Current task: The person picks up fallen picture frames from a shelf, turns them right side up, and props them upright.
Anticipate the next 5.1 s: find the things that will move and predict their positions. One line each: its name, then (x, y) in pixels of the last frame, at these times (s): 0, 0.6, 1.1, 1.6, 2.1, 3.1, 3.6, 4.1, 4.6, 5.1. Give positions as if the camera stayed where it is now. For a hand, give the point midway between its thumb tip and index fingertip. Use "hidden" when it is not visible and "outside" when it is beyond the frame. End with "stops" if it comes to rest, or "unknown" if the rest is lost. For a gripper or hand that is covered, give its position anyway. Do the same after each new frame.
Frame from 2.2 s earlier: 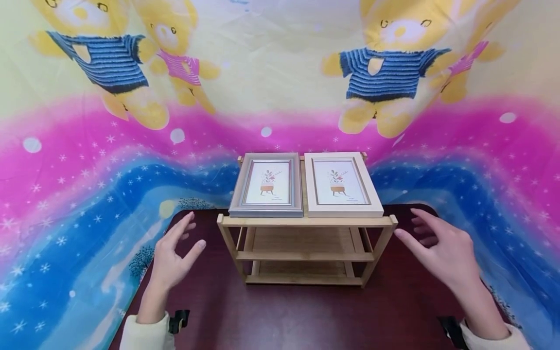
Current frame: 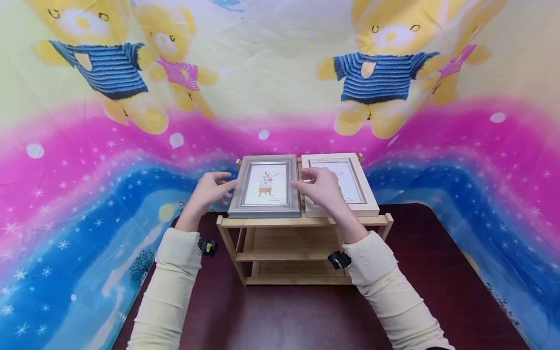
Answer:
silver-gray picture frame: (265, 185) (266, 184) (263, 188) (263, 181) (262, 176) (261, 165) (261, 161) stops
right hand: (298, 176) (296, 178) (295, 181) (296, 180) (295, 174) (297, 166) (298, 165) (300, 163) stops

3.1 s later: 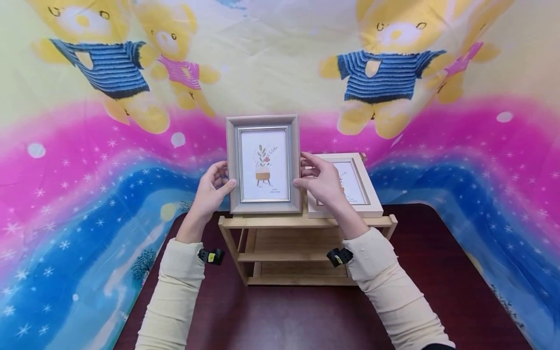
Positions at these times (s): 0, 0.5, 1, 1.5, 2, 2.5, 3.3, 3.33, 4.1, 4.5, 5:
left hand: (235, 171) (234, 170) (235, 170) (236, 172) (236, 176) (237, 178) (237, 179) (237, 179) (242, 183) (235, 174) (236, 166)
right hand: (300, 166) (301, 165) (303, 163) (304, 163) (303, 159) (306, 139) (287, 121) (286, 121) (277, 119) stops

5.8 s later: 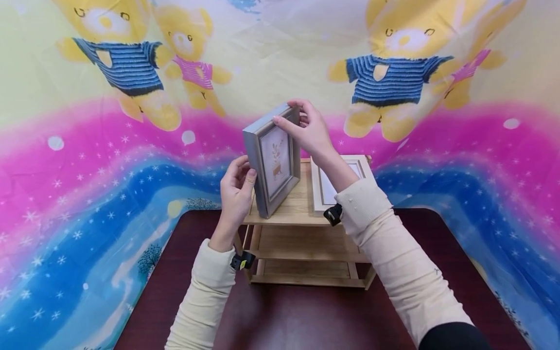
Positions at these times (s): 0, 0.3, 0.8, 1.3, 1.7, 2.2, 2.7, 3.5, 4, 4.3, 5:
left hand: (256, 163) (259, 165) (263, 168) (268, 168) (273, 168) (277, 171) (269, 175) (260, 177) (255, 185) stops
right hand: (285, 110) (284, 112) (281, 120) (280, 128) (279, 130) (277, 131) (278, 134) (279, 133) (268, 133) (259, 134) (253, 138)

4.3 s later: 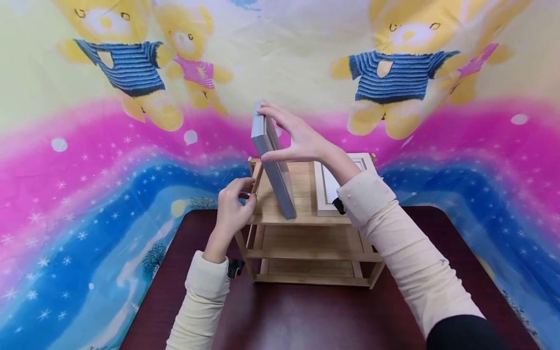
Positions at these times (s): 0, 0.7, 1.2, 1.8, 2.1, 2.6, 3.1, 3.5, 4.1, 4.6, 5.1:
right hand: (262, 133) (255, 138) (259, 139) (255, 138) (254, 138) (258, 129) (263, 120) (264, 122) (270, 121) (275, 121) (282, 122)

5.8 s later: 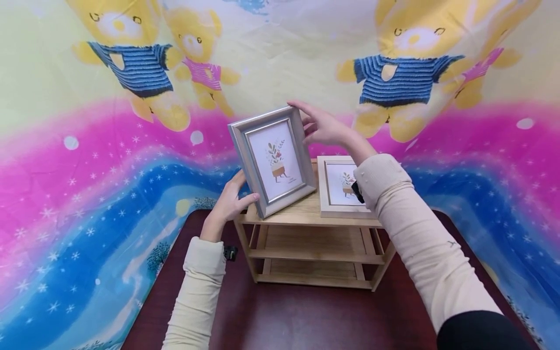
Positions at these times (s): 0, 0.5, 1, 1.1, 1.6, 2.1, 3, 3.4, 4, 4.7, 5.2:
left hand: (261, 179) (250, 178) (245, 174) (244, 174) (243, 173) (244, 174) (238, 179) (231, 180) (267, 197) (328, 204) (347, 195)
right hand: (299, 121) (300, 122) (301, 124) (301, 124) (305, 126) (306, 129) (303, 134) (316, 134) (362, 172) (389, 183) (387, 170)

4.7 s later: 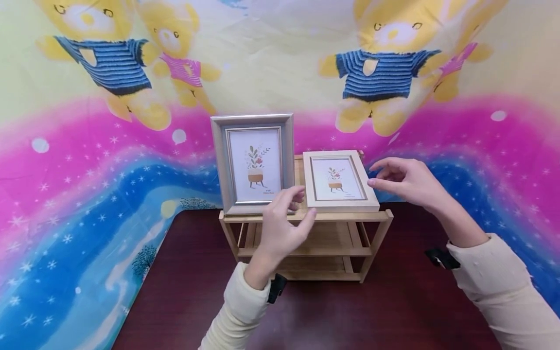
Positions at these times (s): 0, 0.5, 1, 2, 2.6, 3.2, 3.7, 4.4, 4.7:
cream picture frame: (337, 180) (337, 180) (337, 179) (338, 177) (342, 172) (345, 166) (347, 161) (349, 158) (351, 158)
left hand: (314, 199) (332, 190) (329, 188) (333, 189) (336, 191) (331, 191) (332, 189) (320, 180) (321, 181)
right hand: (373, 177) (370, 164) (366, 166) (364, 170) (371, 162) (376, 156) (381, 150) (384, 149) (388, 149)

